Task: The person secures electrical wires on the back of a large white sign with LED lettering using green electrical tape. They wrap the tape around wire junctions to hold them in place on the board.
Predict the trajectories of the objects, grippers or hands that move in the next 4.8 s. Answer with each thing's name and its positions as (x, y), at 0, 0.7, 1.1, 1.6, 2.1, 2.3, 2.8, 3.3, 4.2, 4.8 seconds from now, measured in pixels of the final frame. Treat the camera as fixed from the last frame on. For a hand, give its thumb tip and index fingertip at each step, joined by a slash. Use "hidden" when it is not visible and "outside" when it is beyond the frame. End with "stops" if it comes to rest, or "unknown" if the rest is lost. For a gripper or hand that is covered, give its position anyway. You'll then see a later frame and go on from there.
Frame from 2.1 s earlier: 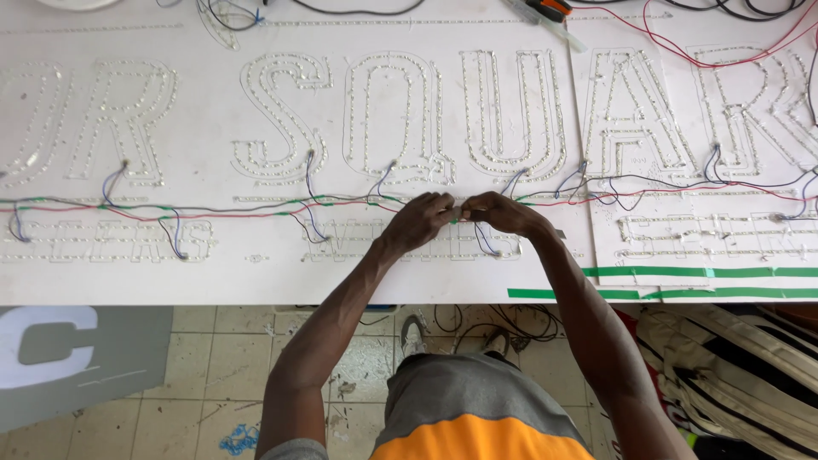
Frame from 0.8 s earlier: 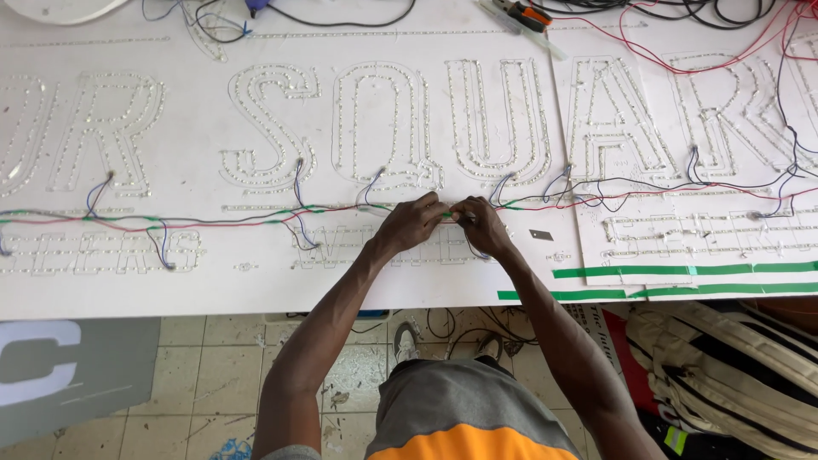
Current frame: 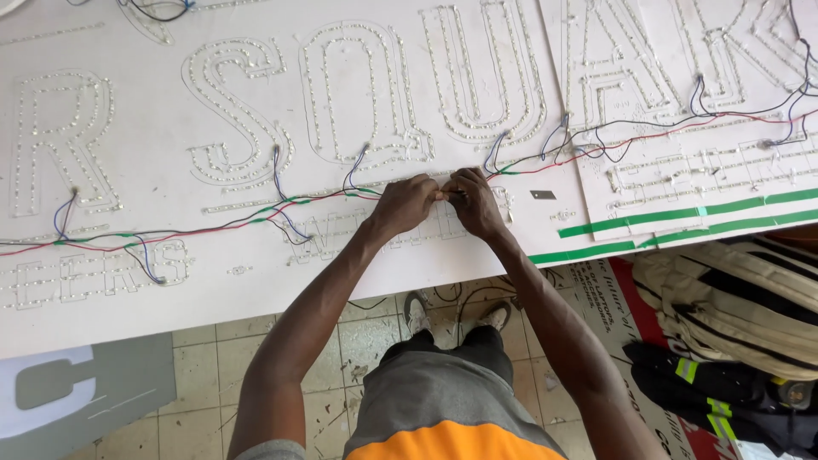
green tape piece: (544, 258) (544, 258) (544, 258) (529, 265) (531, 269) (524, 266) (618, 232) (610, 239) (533, 221) (492, 216)
red and black wires: (444, 190) (442, 192) (466, 190) (466, 190) (466, 190) (466, 190) (466, 190) (466, 190) (458, 193) (455, 195)
left hand: (433, 195)/(435, 198) (434, 189)/(431, 195) (488, 217)/(493, 213) (501, 271)/(500, 248) (501, 274)/(497, 241) (499, 273)/(498, 238) (521, 285)/(509, 248) (592, 245)/(592, 221) (479, 204)/(466, 197) (460, 205)/(461, 204)
right hand: (441, 194)/(443, 190) (499, 192)/(503, 185) (514, 231)/(510, 225) (517, 250)/(507, 252) (517, 255)/(512, 258) (510, 250)/(505, 254) (607, 206)/(603, 209) (570, 228)/(564, 211) (516, 218)/(513, 223) (484, 207)/(479, 210)

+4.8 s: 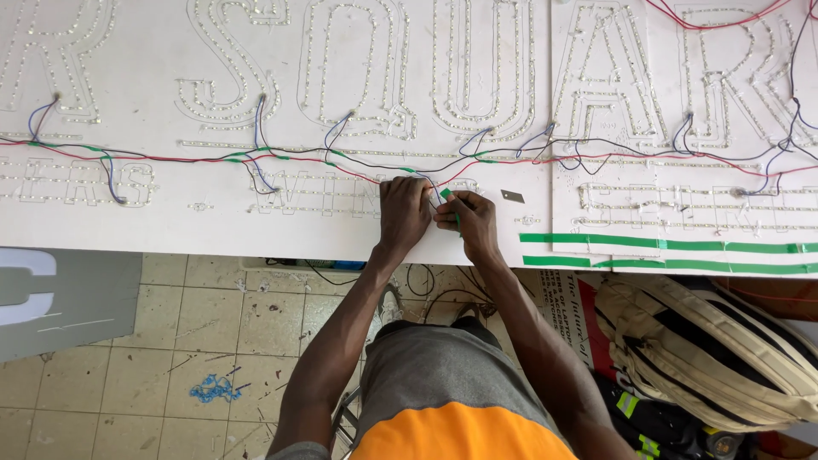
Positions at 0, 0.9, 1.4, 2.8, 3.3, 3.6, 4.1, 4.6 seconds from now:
green tape piece: (449, 202) (441, 204) (444, 204) (428, 169) (441, 189) (440, 200) (443, 171) (441, 188)
left hand: (427, 190)/(430, 190) (429, 187)/(433, 177) (428, 194)/(435, 190) (430, 191)/(437, 187) (426, 189)/(434, 194) (427, 186)/(437, 185) (425, 193)/(444, 176) (430, 189)/(442, 191)
right hand: (448, 196)/(445, 198) (437, 189)/(436, 187) (438, 189)/(438, 201) (442, 183)/(437, 143) (450, 185)/(432, 163) (443, 192)/(435, 194) (453, 156)/(451, 164) (464, 188)/(440, 159)

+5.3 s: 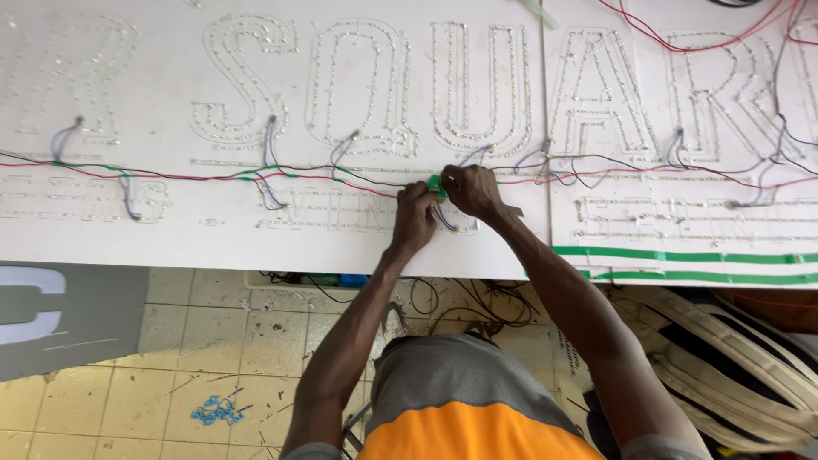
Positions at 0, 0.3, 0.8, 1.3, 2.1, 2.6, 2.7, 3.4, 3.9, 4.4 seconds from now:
green tape piece: (436, 185) (446, 183) (443, 198) (438, 183) (445, 200) (435, 180) (432, 181) (447, 190) (435, 182) (437, 196)
left hand: (431, 205)/(442, 206) (429, 209)/(446, 195) (429, 203)/(442, 201) (430, 201)/(434, 202) (435, 204)/(440, 197) (435, 179)/(436, 187) (434, 179)/(437, 188) (442, 195)/(444, 191) (431, 178)/(434, 186) (434, 206)/(436, 186)
right hand: (444, 178)/(446, 181) (447, 183)/(448, 170) (450, 195)/(437, 178) (441, 180)/(437, 179) (453, 197)/(437, 181) (445, 194)/(442, 182) (442, 192)/(440, 190) (452, 190)/(444, 188) (439, 190)/(440, 184) (444, 193)/(440, 195)

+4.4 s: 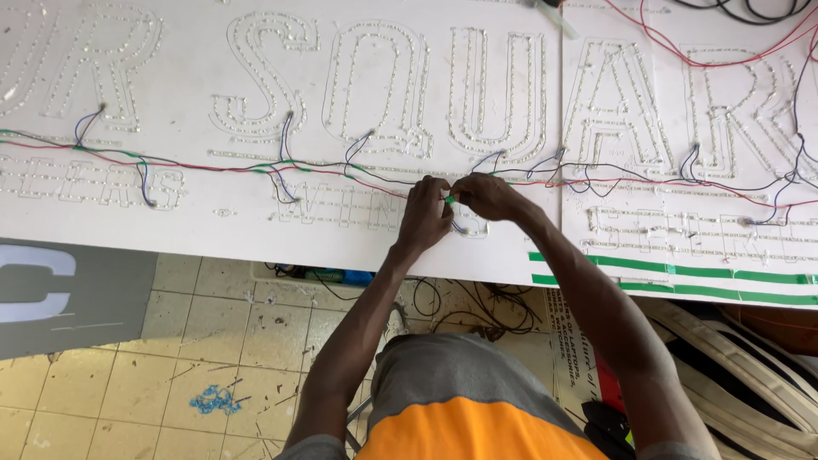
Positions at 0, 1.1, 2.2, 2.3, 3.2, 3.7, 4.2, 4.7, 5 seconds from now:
left hand: (446, 209)/(449, 189) (442, 186)/(447, 186) (449, 201)/(456, 187) (446, 202)/(456, 183) (446, 199)/(451, 189) (453, 197)/(459, 196) (457, 194)/(456, 195) (451, 198)/(455, 192) (448, 200)/(452, 196)
right hand: (456, 197)/(452, 199) (453, 195)/(454, 194) (462, 195)/(462, 202) (460, 197)/(458, 203) (456, 181)/(459, 187) (466, 184)/(466, 171) (465, 192)/(462, 187) (470, 193)/(466, 189) (529, 200)/(533, 197)

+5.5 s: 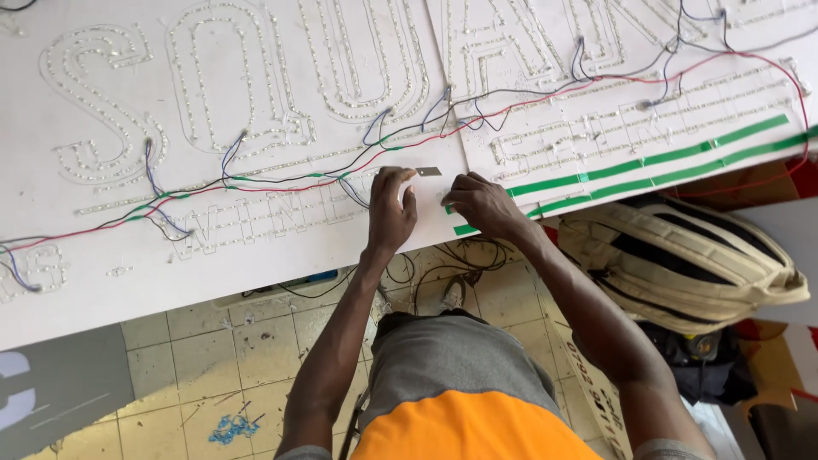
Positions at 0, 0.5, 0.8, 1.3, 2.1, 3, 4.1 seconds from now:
green tape piece: (451, 208) (548, 194) (656, 185) (594, 183) (428, 83) (422, 82) (419, 72)
red and black wires: (350, 171) (350, 171) (350, 171) (350, 171) (395, 153) (405, 132) (410, 122)
left hand: (408, 188)/(418, 173) (415, 207)/(422, 197) (475, 182)/(474, 161) (478, 190)/(474, 186) (416, 136)/(415, 127) (424, 118)/(427, 118) (420, 109)/(429, 105)
right hand: (451, 210)/(448, 206) (521, 160)/(518, 171) (521, 165)/(519, 135) (475, 185)/(458, 170) (446, 127)/(443, 134) (432, 122)/(432, 122) (437, 107)/(432, 107)

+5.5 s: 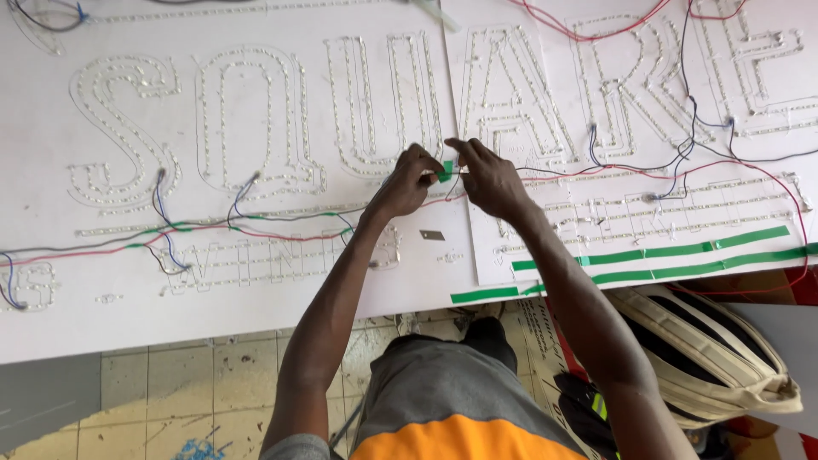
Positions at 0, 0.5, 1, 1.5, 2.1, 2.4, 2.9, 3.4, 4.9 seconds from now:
green tape piece: (446, 171) (443, 183) (453, 164) (445, 184) (443, 184) (436, 187) (451, 178) (446, 181) (448, 187)
left hand: (439, 174)/(443, 172) (432, 168)/(438, 169) (432, 184)/(446, 177) (439, 185)/(443, 190) (436, 184)/(445, 188) (432, 178)/(440, 181) (430, 188)/(437, 187) (433, 190)/(448, 167) (443, 178)/(453, 181)
right hand: (466, 176)/(447, 140) (443, 168)/(439, 170) (452, 153)/(452, 172) (464, 183)/(446, 161) (450, 175)/(446, 164) (440, 187)/(438, 176) (477, 130)/(467, 112) (461, 171)/(459, 181) (451, 171)/(442, 147)

